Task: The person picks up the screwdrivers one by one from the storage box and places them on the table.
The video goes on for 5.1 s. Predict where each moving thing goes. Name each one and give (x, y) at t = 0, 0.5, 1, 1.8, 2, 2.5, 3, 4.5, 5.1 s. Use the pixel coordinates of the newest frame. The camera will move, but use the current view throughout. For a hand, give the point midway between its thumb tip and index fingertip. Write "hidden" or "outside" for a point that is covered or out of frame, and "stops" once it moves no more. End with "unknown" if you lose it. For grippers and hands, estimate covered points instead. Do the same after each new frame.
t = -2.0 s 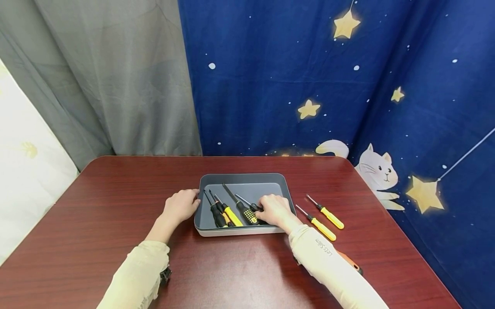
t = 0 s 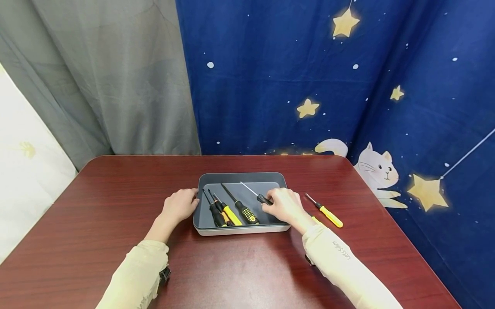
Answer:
black-handled screwdriver: (264, 200) (267, 200) (271, 200) (274, 200) (275, 200) (277, 201) (279, 202) (285, 206) (288, 208)
right hand: (262, 206) (264, 205) (267, 205) (271, 205) (272, 205) (274, 206) (276, 207) (282, 211) (286, 213)

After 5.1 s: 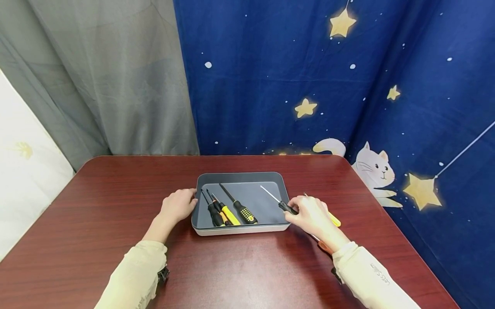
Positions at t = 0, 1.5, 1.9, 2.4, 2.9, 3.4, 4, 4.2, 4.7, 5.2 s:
black-handled screwdriver: (286, 208) (293, 213) (296, 216) (299, 219) (302, 223) (304, 225) (308, 231) (310, 232) (315, 239) (320, 246)
right hand: (283, 213) (290, 218) (292, 221) (294, 223) (298, 227) (300, 230) (305, 236) (306, 239) (311, 246) (315, 252)

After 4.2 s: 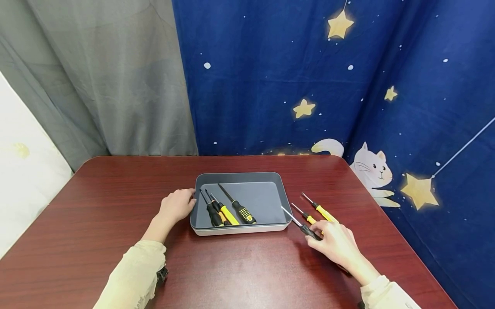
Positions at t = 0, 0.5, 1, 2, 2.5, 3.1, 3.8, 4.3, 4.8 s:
black-handled screwdriver: (309, 232) (313, 238) (317, 244) (322, 256) (320, 261) (319, 261) (317, 257) (309, 253) (309, 253)
right hand: (305, 238) (310, 245) (314, 251) (320, 264) (318, 268) (316, 267) (315, 263) (307, 233) (296, 216)

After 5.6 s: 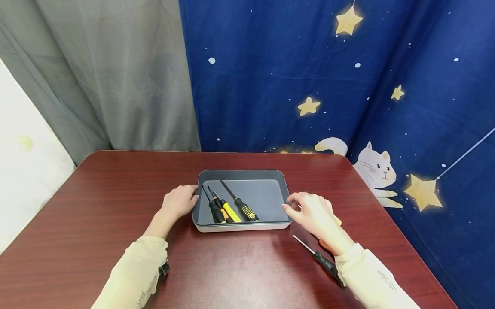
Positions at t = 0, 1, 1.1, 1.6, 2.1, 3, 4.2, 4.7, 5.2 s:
right hand: (281, 206) (260, 199) (258, 198) (245, 199) (240, 199) (236, 205) (240, 211) (244, 208) (244, 206)

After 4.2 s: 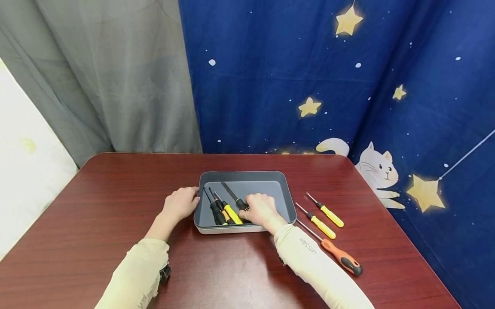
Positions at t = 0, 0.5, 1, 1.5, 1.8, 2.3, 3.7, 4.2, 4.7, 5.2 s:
file with black and yellow dotted handle: (241, 203) (244, 199) (244, 197) (245, 197) (246, 196) (248, 196) (256, 196) (261, 197) (266, 197) (271, 197)
right hand: (240, 212) (244, 209) (244, 207) (246, 207) (247, 206) (249, 207) (258, 207) (263, 208) (267, 207) (270, 206)

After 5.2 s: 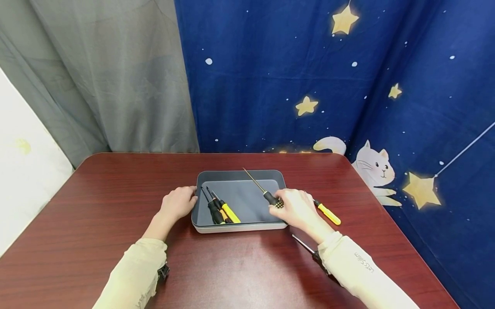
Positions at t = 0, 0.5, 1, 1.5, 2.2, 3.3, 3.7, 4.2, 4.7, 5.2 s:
file with black and yellow dotted handle: (268, 196) (274, 198) (280, 198) (288, 202) (293, 205) (300, 213) (302, 216) (304, 220) (306, 226) (309, 235)
right hand: (268, 205) (274, 206) (280, 207) (288, 211) (293, 214) (301, 224) (303, 226) (306, 230) (308, 240) (310, 248)

